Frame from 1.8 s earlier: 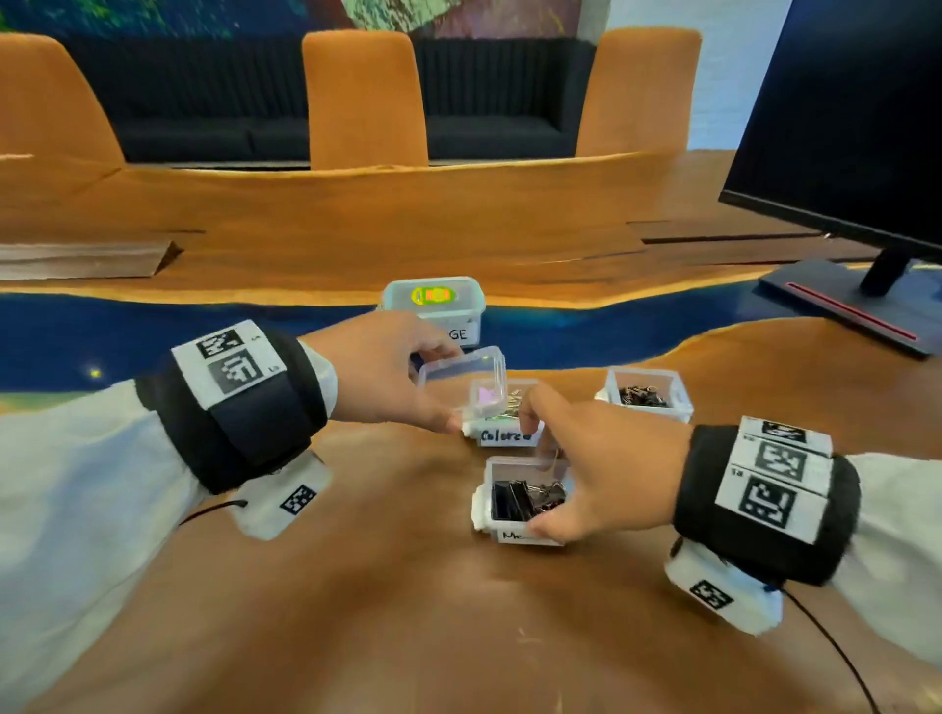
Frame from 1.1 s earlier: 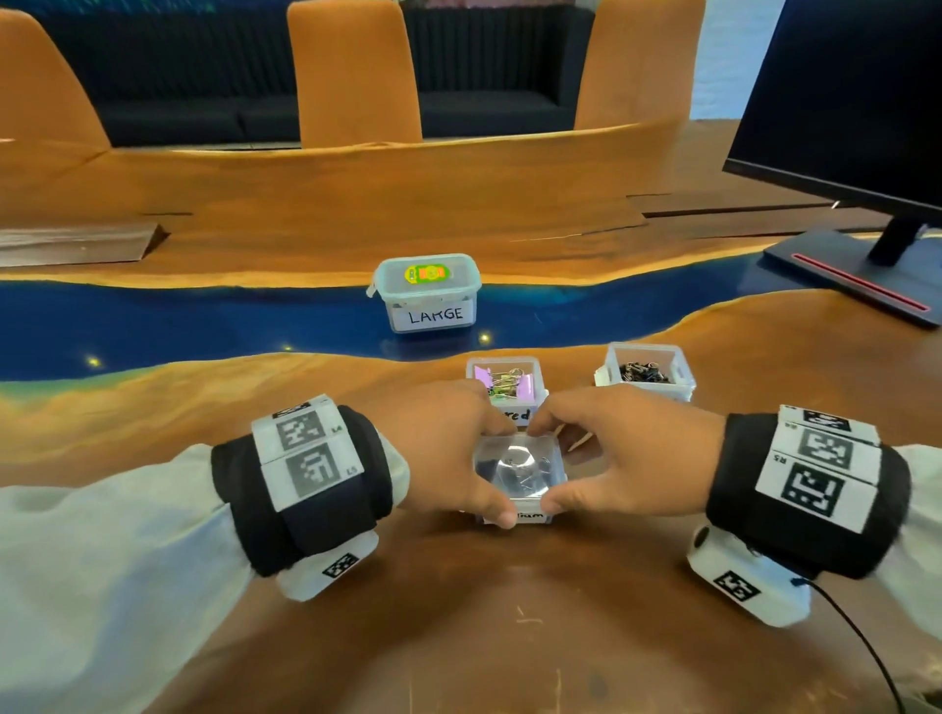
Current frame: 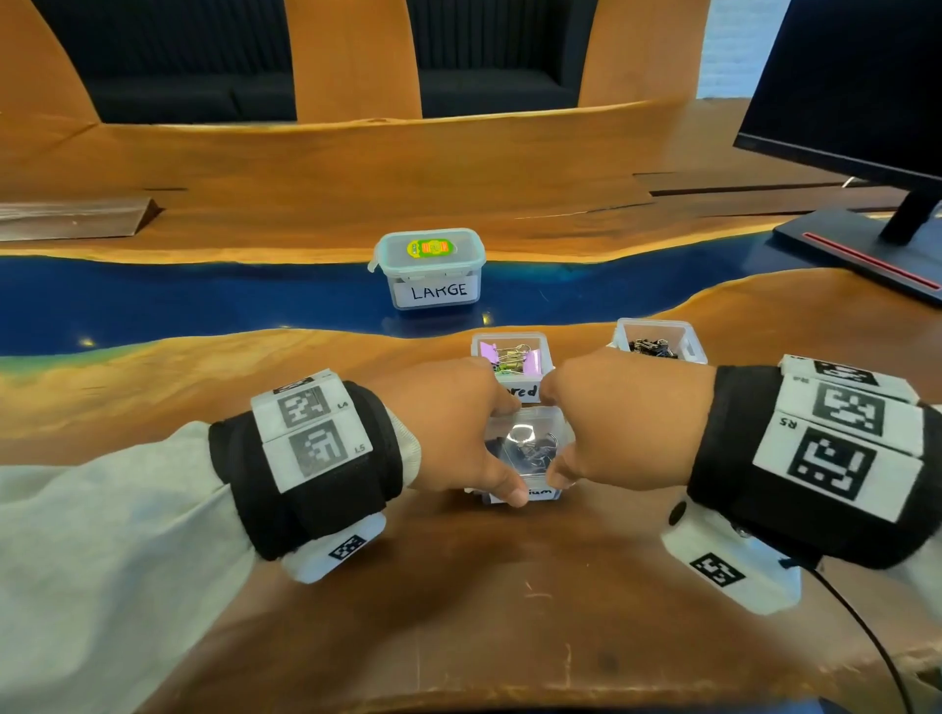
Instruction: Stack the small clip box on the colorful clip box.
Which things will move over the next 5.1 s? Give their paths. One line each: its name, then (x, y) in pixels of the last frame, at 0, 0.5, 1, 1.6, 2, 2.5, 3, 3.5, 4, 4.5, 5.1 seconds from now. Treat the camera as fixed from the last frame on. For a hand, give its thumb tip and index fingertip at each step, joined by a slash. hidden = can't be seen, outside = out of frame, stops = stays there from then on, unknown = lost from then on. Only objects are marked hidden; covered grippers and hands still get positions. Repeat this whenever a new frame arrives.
clear plastic lid: (527, 439) (522, 438) (514, 436) (512, 442) (517, 292) (517, 313) (518, 316) (520, 316) (519, 316) (517, 316) (522, 323)
clip box labeled Medium: (525, 468) (523, 469) (517, 464) (512, 459) (517, 318) (516, 340) (517, 346) (517, 342) (517, 346) stops
left hand: (535, 484)/(521, 396) (535, 495)/(534, 401) (525, 490)/(513, 407) (503, 489)/(493, 425) (507, 334)/(488, 305) (502, 350)/(480, 323) (503, 350)/(488, 321) stops
right hand: (535, 460)/(543, 408) (524, 471)/(521, 408) (512, 464)/(519, 421) (525, 510)/(515, 417) (541, 333)/(524, 288) (533, 356)/(525, 318) (533, 360)/(525, 311) (535, 355)/(518, 286) (522, 318)/(530, 311) (519, 325)/(540, 328) (503, 325)/(520, 325)

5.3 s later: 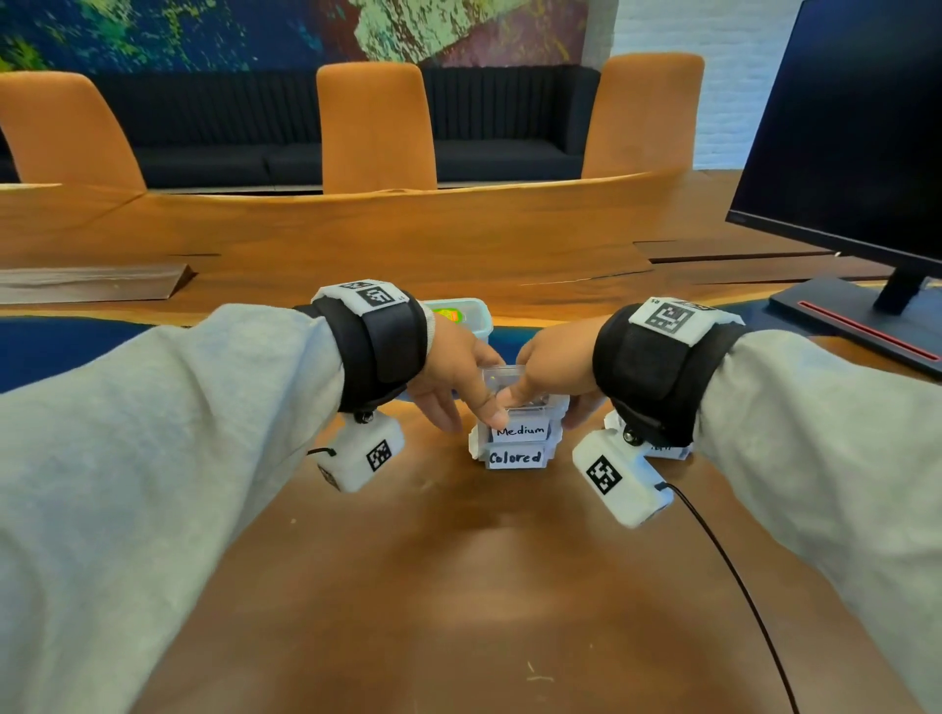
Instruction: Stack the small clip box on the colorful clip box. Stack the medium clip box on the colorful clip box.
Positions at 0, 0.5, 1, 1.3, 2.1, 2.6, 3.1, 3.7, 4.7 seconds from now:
clear plastic lid: (514, 386) (507, 382) (506, 380) (520, 385) (519, 384) (519, 389) (519, 395) (500, 349) (544, 351)
clip box labeled Medium: (520, 421) (520, 421) (517, 420) (517, 416) (516, 419) (516, 419) (519, 420) (500, 380) (544, 386)
clip box labeled Colored: (515, 453) (518, 455) (516, 454) (514, 452) (514, 452) (514, 452) (516, 453) (498, 420) (538, 426)
clip box labeled Small: (661, 448) (661, 448) (661, 448) (661, 448) (571, 318) (508, 366) (519, 351) (594, 419) (534, 453)
left hand: (495, 431)/(499, 372) (504, 426)/(494, 416) (506, 420)/(486, 411) (504, 403)/(491, 360) (481, 383)/(490, 329) (478, 399)/(478, 363) (501, 429)/(503, 365) (484, 412)/(488, 358) (524, 427)/(529, 362)
right hand: (499, 398)/(521, 400) (500, 395)/(510, 388) (503, 396)/(506, 378) (562, 333)/(555, 314) (577, 338)/(568, 288) (513, 378)/(505, 321) (540, 374)/(518, 311) (608, 455)/(596, 393) (575, 455)/(571, 418)

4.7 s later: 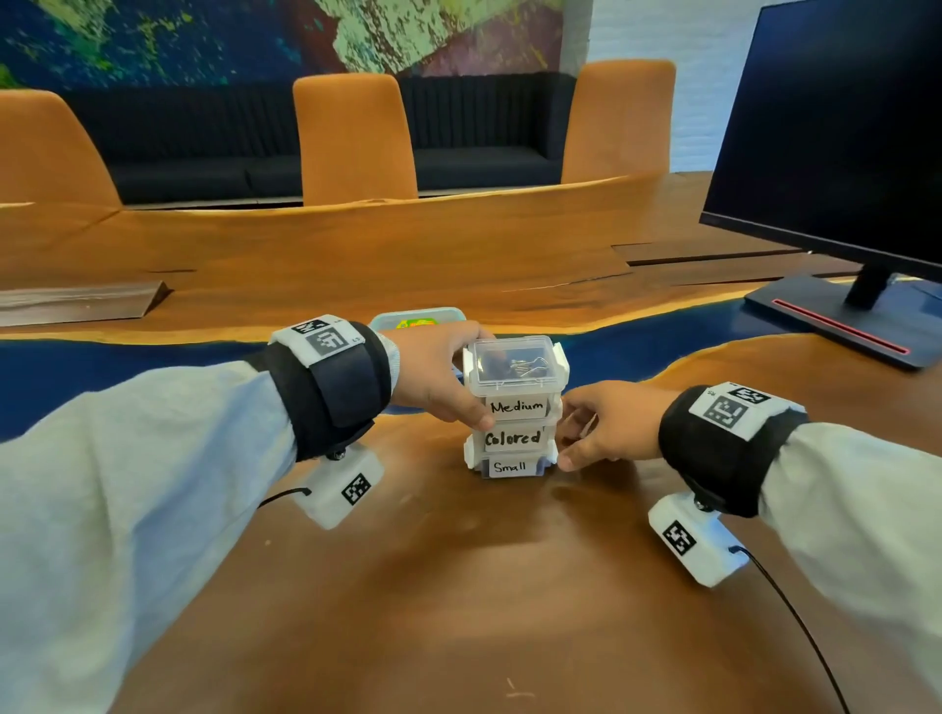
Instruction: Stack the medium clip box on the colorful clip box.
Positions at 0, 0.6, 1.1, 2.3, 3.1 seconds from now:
clip box labeled Medium: (517, 396) (522, 399) (528, 388) (526, 319) (521, 305)
clip box labeled Colored: (514, 436) (519, 439) (524, 426) (530, 351) (524, 335)
clip box labeled Small: (511, 464) (516, 467) (521, 453) (537, 377) (530, 356)
left hand: (498, 438)/(503, 371) (513, 352)/(496, 418) (520, 340)/(476, 386) (416, 366)/(441, 323) (420, 351)/(454, 320)
right hand: (554, 463)/(550, 425) (541, 460)/(541, 445) (548, 450)/(560, 434) (540, 333)/(519, 267) (548, 319)/(520, 270)

